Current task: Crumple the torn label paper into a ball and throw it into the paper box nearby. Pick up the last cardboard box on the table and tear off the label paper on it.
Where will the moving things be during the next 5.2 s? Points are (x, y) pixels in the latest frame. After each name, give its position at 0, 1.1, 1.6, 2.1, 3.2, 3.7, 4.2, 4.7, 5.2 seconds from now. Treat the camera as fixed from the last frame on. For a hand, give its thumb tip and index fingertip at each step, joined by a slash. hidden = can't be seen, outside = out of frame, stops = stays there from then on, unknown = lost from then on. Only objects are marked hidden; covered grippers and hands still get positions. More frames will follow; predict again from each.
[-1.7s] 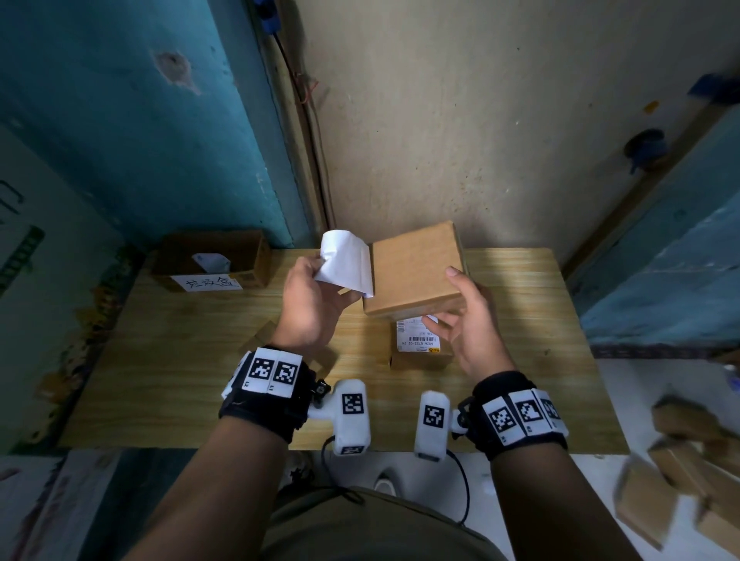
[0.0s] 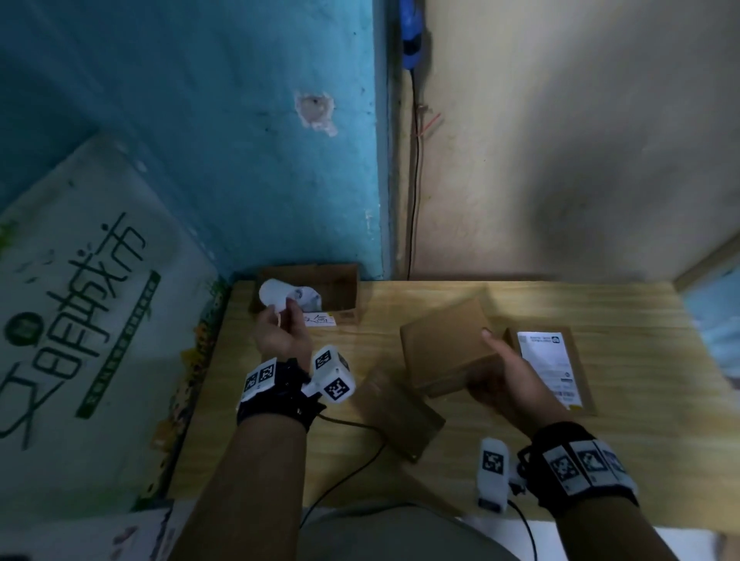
plain brown cardboard box: (449, 346) (453, 344) (453, 351) (451, 356) (441, 359) (456, 352) (452, 351) (458, 354) (461, 355)
small flat cardboard box: (399, 413) (399, 413) (399, 413) (399, 413) (411, 408) (406, 368) (401, 365) (402, 353) (410, 351)
curled white label paper: (281, 294) (297, 299) (307, 298) stops
left hand: (281, 308)/(282, 308) (284, 294)/(294, 296) (294, 297)/(291, 311) (319, 312)/(316, 319) (386, 379)/(382, 391) (386, 373)/(391, 366) (391, 388)/(385, 390) (389, 381)/(376, 369) (403, 352)/(397, 351)
right hand: (480, 333)/(467, 347) (478, 340)/(478, 359) (482, 350)/(495, 371) (486, 363)/(484, 379) (478, 367)/(479, 365) (485, 359)/(477, 369) (488, 378)/(475, 347) (493, 373)/(484, 355) (552, 355)/(600, 330)

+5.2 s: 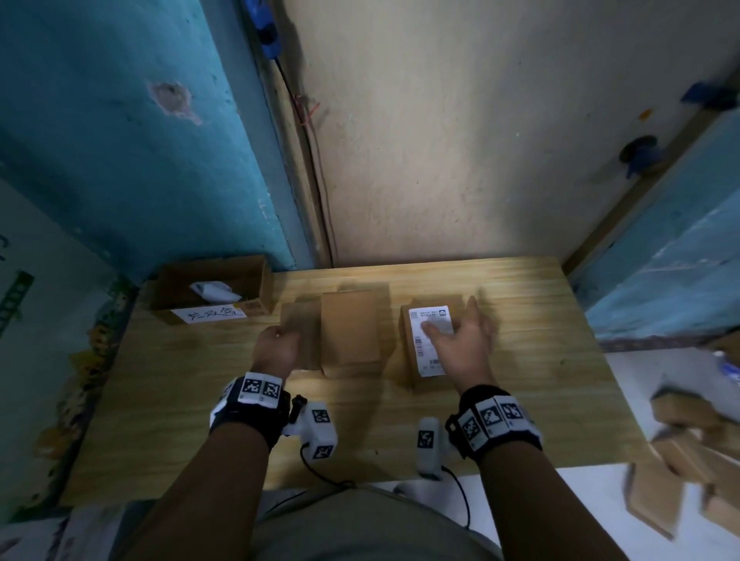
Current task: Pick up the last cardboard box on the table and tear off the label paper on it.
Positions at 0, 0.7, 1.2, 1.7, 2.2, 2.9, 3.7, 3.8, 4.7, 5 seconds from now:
brown cardboard shipping box: (429, 341) (428, 317) (374, 303) (377, 323) (380, 343) (397, 360) (393, 371) (387, 378) (345, 397) (338, 401)
printed label with yellow corner: (430, 339) (434, 307) (399, 291) (391, 315) (397, 343) (414, 359) (406, 372) (403, 377) (362, 399) (350, 400)
left hand: (295, 335)/(294, 335) (297, 317)/(280, 318) (352, 287)/(376, 292) (341, 308)/(373, 306) (346, 329)/(375, 324) (363, 343)/(386, 337) (356, 358)/(385, 352) (352, 361)/(378, 351) (304, 373)/(344, 371) (297, 365)/(336, 371)
right hand: (427, 325)/(471, 299) (398, 331)/(454, 298) (371, 324)/(407, 276) (391, 353)/(420, 295) (405, 361)/(426, 295) (461, 327)/(455, 324) (452, 343)/(447, 345) (448, 346)/(443, 347) (380, 382)/(388, 387) (399, 373)/(392, 387)

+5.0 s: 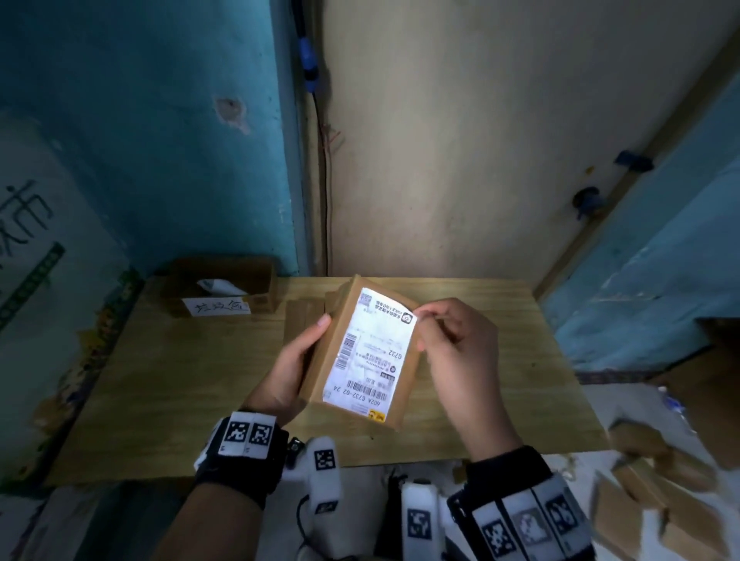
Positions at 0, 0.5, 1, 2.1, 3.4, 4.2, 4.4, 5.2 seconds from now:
brown cardboard shipping box: (363, 350) (366, 331) (355, 320) (342, 338) (342, 346) (334, 344) stops
printed label with yellow corner: (370, 354) (375, 333) (357, 322) (349, 341) (337, 354) (330, 355) stops
left hand: (331, 318)/(360, 329) (334, 301)/(361, 309) (316, 296)/(353, 299) (311, 309)/(338, 314) (343, 345)/(336, 316) (334, 342)/(329, 309) (336, 344)/(330, 313) (337, 347)/(325, 313)
right hand: (420, 316)/(416, 323) (409, 286)/(410, 301) (394, 282)/(394, 280) (376, 302)/(377, 301) (344, 310)/(346, 310) (339, 311)/(339, 312) (339, 314)/(338, 315) (338, 320)/(338, 321)

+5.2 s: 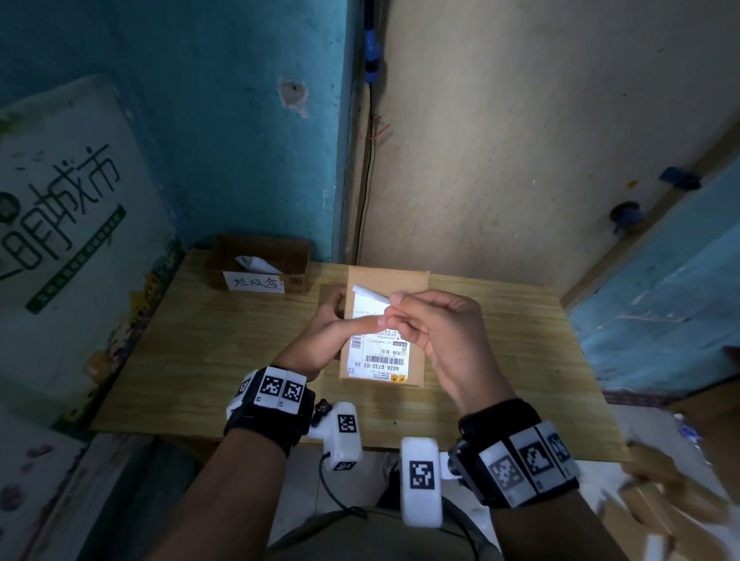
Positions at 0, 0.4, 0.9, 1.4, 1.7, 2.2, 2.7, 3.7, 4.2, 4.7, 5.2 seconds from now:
brown cardboard shipping box: (385, 326) (384, 327) (388, 322) (385, 323) (383, 328) (384, 327) (384, 326) (375, 314) (376, 314) (366, 306) (367, 307)
printed label with yellow corner: (379, 335) (378, 336) (382, 334) (380, 339) (374, 344) (376, 345) (376, 345) (370, 336) (371, 334) (362, 328) (362, 327)
left hand: (387, 324)/(371, 294) (386, 324)/(365, 291) (392, 320)/(370, 293) (385, 323)/(363, 289) (386, 333)/(370, 295) (380, 329)/(375, 304) (381, 328)/(373, 302) (375, 317)/(366, 287) (378, 318)/(365, 285) (363, 314)/(354, 286) (367, 309)/(355, 283)
right hand: (394, 297)/(392, 299) (393, 297)/(391, 299) (397, 300)/(394, 303) (399, 310)/(397, 312) (398, 318)/(396, 317) (397, 321)/(398, 321) (398, 322)/(396, 323) (388, 312)/(387, 312) (391, 304)/(393, 304) (378, 307)/(377, 329) (381, 299)/(395, 331)

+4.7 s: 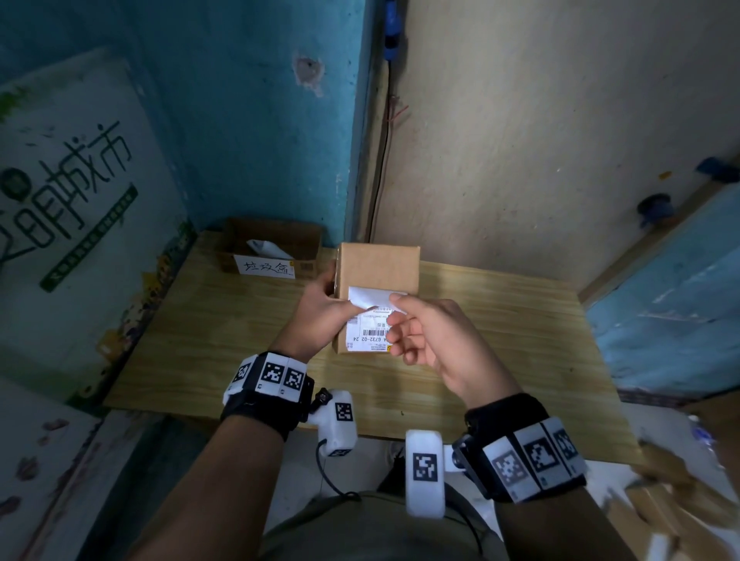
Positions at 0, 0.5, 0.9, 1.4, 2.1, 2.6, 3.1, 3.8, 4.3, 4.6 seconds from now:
brown cardboard shipping box: (377, 297) (378, 298) (377, 301) (382, 305) (391, 299) (397, 303) (400, 303) (399, 300) (391, 292) (393, 290)
printed label with yellow corner: (372, 319) (373, 318) (374, 321) (378, 327) (386, 319) (393, 323) (396, 324) (395, 323) (390, 317) (393, 316)
left hand: (374, 305)/(365, 276) (378, 300)/(367, 272) (376, 305)/(365, 277) (374, 312)/(369, 287) (392, 328)/(376, 282) (398, 329)/(382, 288) (401, 331)/(380, 288) (404, 330)/(373, 288) (385, 324)/(363, 286) (389, 320)/(361, 281)
right hand: (390, 298)/(388, 321) (393, 291)/(407, 325) (394, 297)/(387, 324) (396, 301)/(386, 310) (405, 296)/(396, 315) (411, 299)/(399, 318) (416, 300)/(404, 315) stops

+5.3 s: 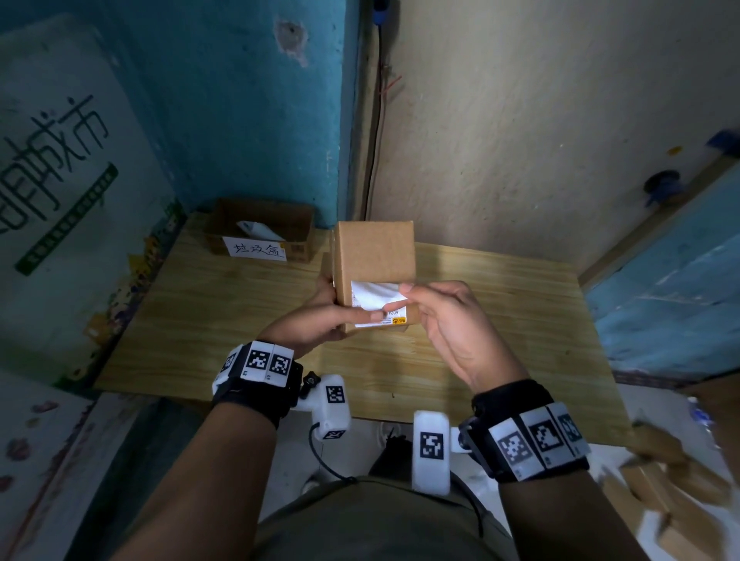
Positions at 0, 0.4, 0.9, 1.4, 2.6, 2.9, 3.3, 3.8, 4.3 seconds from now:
brown cardboard shipping box: (375, 275) (375, 269) (371, 266) (374, 265) (384, 268) (390, 265) stops
printed label with yellow corner: (378, 302) (377, 295) (371, 291) (367, 291) (381, 300) (386, 297) (393, 294) stops
left hand: (385, 318)/(355, 274) (375, 314)/(339, 265) (369, 304)/(337, 265) (363, 298)/(338, 271) (368, 301)/(346, 274) (369, 294)/(342, 262) (373, 288)/(359, 259) (355, 269)/(360, 262) (354, 268)/(360, 262)
right hand: (401, 286)/(386, 300) (401, 283)/(387, 298) (395, 281)/(377, 295) (394, 282)/(379, 301) (403, 295)/(400, 321) (405, 293)/(410, 322) (411, 293)/(417, 321) stops

